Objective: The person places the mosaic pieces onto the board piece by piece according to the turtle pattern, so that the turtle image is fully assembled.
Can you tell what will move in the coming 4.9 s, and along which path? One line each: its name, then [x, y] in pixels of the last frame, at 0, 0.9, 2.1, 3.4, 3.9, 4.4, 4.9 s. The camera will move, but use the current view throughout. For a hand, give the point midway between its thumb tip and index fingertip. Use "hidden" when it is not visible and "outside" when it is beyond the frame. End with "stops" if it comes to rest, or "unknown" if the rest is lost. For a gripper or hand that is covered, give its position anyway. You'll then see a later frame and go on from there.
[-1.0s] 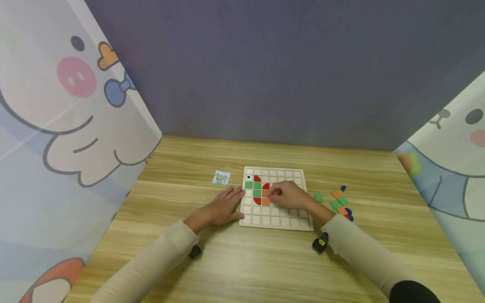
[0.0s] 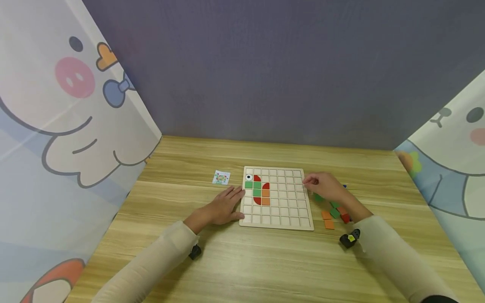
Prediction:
blue semicircle mosaic piece: [345, 186] hidden hidden [334, 184] [317, 185] [297, 192] [284, 201]
right hand: [306, 188] [335, 183] [344, 187] [338, 186] [321, 188] [301, 196] [286, 204]

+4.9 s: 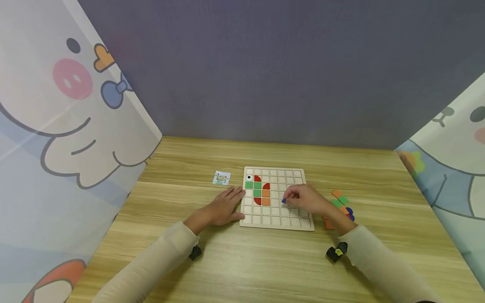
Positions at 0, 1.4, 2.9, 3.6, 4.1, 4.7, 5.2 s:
blue semicircle mosaic piece: [284, 201] [264, 212] stops
right hand: [286, 204] [265, 216] [280, 205] [312, 195] [319, 198] stops

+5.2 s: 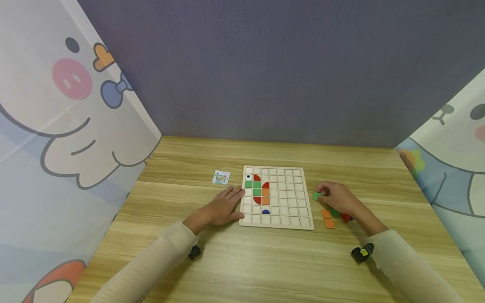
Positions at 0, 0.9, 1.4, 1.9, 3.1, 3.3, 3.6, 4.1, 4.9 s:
green square mosaic piece: [317, 196] [303, 190] [288, 187] [276, 185] stops
right hand: [320, 199] [306, 188] [288, 185] [277, 183] [281, 184] [287, 184] [298, 186] [318, 187] [337, 192]

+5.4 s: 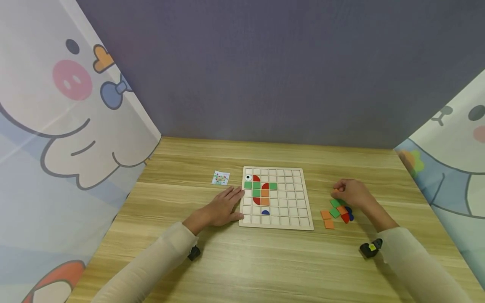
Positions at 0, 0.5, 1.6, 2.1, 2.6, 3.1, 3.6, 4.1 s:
orange square mosaic piece: [335, 194] [332, 192] [295, 188] [283, 191] [276, 192] stops
right hand: [336, 195] [333, 193] [297, 188] [286, 191] [278, 192] [277, 192] [277, 192] [284, 190]

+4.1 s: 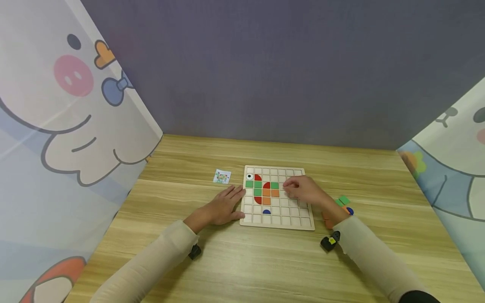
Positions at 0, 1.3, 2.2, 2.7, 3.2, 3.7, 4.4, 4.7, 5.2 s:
green square mosaic piece: [344, 200] hidden [344, 200] [344, 198] [340, 194] [325, 190] [301, 195] [293, 195] [284, 198]
right hand: [285, 190] [331, 189] [349, 201] [348, 201] [347, 197] [329, 190] [304, 195] [296, 197] [286, 199]

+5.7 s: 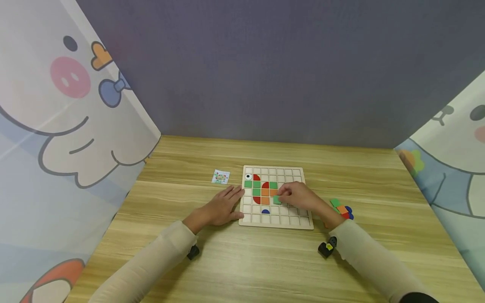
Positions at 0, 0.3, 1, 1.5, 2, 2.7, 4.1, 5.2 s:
orange square mosaic piece: [326, 215] [326, 215] [326, 215] [326, 215] [326, 215] [326, 215] [327, 214] [316, 200]
right hand: [279, 201] [277, 201] [275, 201] [282, 199] [300, 198] [325, 202] [331, 219] [320, 202]

